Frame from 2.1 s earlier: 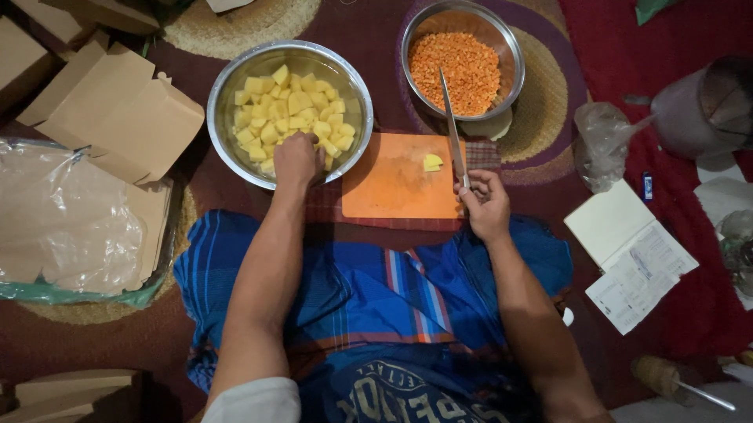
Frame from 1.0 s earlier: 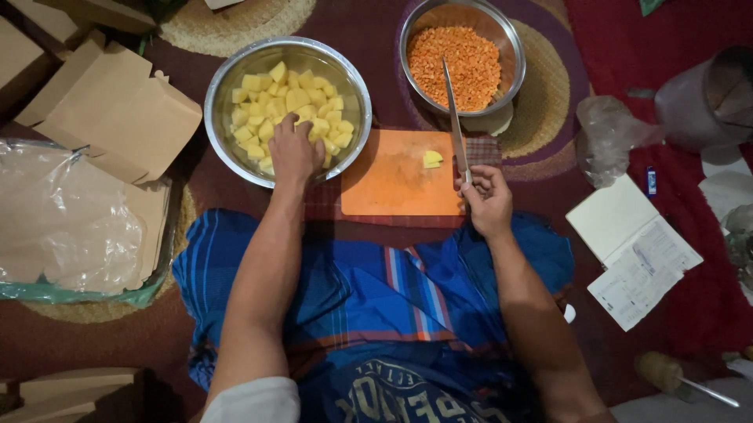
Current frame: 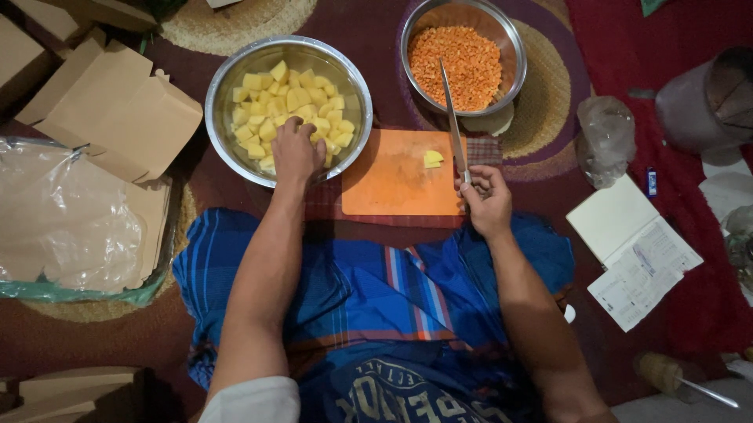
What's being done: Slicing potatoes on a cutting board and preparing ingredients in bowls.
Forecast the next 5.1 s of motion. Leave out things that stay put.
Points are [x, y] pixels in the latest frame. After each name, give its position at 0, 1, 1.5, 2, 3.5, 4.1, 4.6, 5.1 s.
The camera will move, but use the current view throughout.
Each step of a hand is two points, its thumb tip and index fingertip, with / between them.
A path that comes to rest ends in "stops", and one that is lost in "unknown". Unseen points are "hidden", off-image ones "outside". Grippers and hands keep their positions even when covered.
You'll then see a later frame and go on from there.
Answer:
kitchen knife with black handle: [455, 129] [464, 127] [472, 132] [505, 135] [434, 136] [407, 164] [402, 172] [402, 172]
yellow potato piece: [433, 162] [433, 162] [433, 162] [433, 162] [383, 183] [391, 175] stops
left hand: [321, 144]/[314, 133] [292, 160]/[292, 147] [243, 201]/[243, 193] [411, 182]/[416, 174] [388, 187]/[377, 167] [393, 184]/[390, 173] stops
right hand: [464, 184]/[473, 168] [470, 182]/[479, 166] [477, 178]/[487, 164] [501, 173]/[510, 162] [442, 183]/[451, 164] [419, 199]/[417, 173] [416, 204]/[410, 179] [415, 205]/[408, 179]

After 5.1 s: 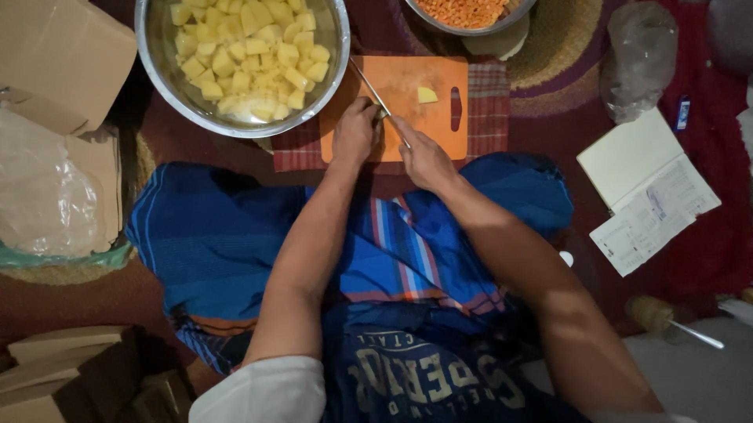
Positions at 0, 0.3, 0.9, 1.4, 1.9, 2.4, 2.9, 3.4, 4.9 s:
kitchen knife with black handle: [385, 108] [383, 104] [385, 109] [379, 107] [380, 108] [377, 114] [382, 112] [387, 103] [394, 87]
right hand: [401, 148]/[392, 116] [402, 143]/[392, 113] [403, 143]/[394, 112] [396, 141]/[386, 109] [394, 139]/[385, 107] [390, 142]/[377, 113] [391, 139]/[382, 119] [399, 136]/[389, 122] [407, 125]/[404, 109]

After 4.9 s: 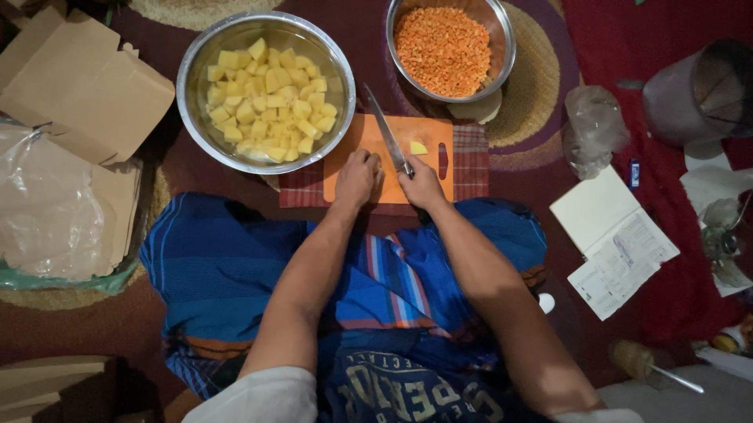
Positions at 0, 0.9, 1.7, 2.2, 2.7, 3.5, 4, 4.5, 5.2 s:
kitchen knife with black handle: [391, 141] [386, 152] [386, 155] [387, 152] [387, 148] [383, 156] stops
right hand: [402, 173]/[399, 159] [398, 181]/[396, 167] [398, 182]/[395, 170] [399, 180]/[398, 170] [397, 177]/[399, 168] [394, 181]/[396, 173] [395, 182]/[396, 179] [394, 180]/[396, 178] [397, 181]/[401, 174]

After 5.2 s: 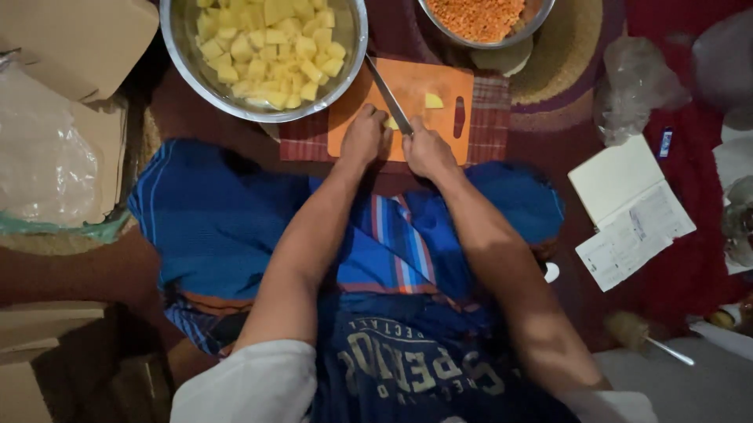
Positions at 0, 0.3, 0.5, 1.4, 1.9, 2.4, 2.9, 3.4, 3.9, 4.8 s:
yellow potato piece: [391, 122] [391, 122] hidden hidden hidden [391, 119] [396, 122] [398, 120] [397, 122] [404, 115]
left hand: [389, 131]/[386, 120] [391, 130]/[388, 119] [392, 129]/[388, 122] [390, 132]/[386, 128] [392, 135]/[386, 127] [389, 130]/[385, 119] [393, 134]/[393, 112] [393, 131]/[391, 118] [391, 133]/[391, 110] [400, 124]/[405, 102]

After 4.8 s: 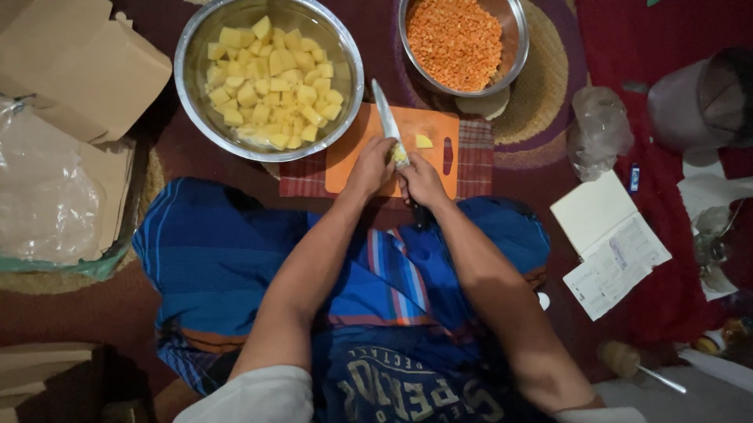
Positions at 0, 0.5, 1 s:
kitchen knife with black handle: [394, 141] [372, 107] [317, 86]
yellow potato piece: [398, 153] [371, 109] [314, 67]
left hand: [393, 160]/[398, 141] [366, 121]/[365, 102] [329, 105]/[336, 89]
right hand: [400, 166]/[397, 169] [383, 135]/[376, 130] [333, 109]/[328, 106]

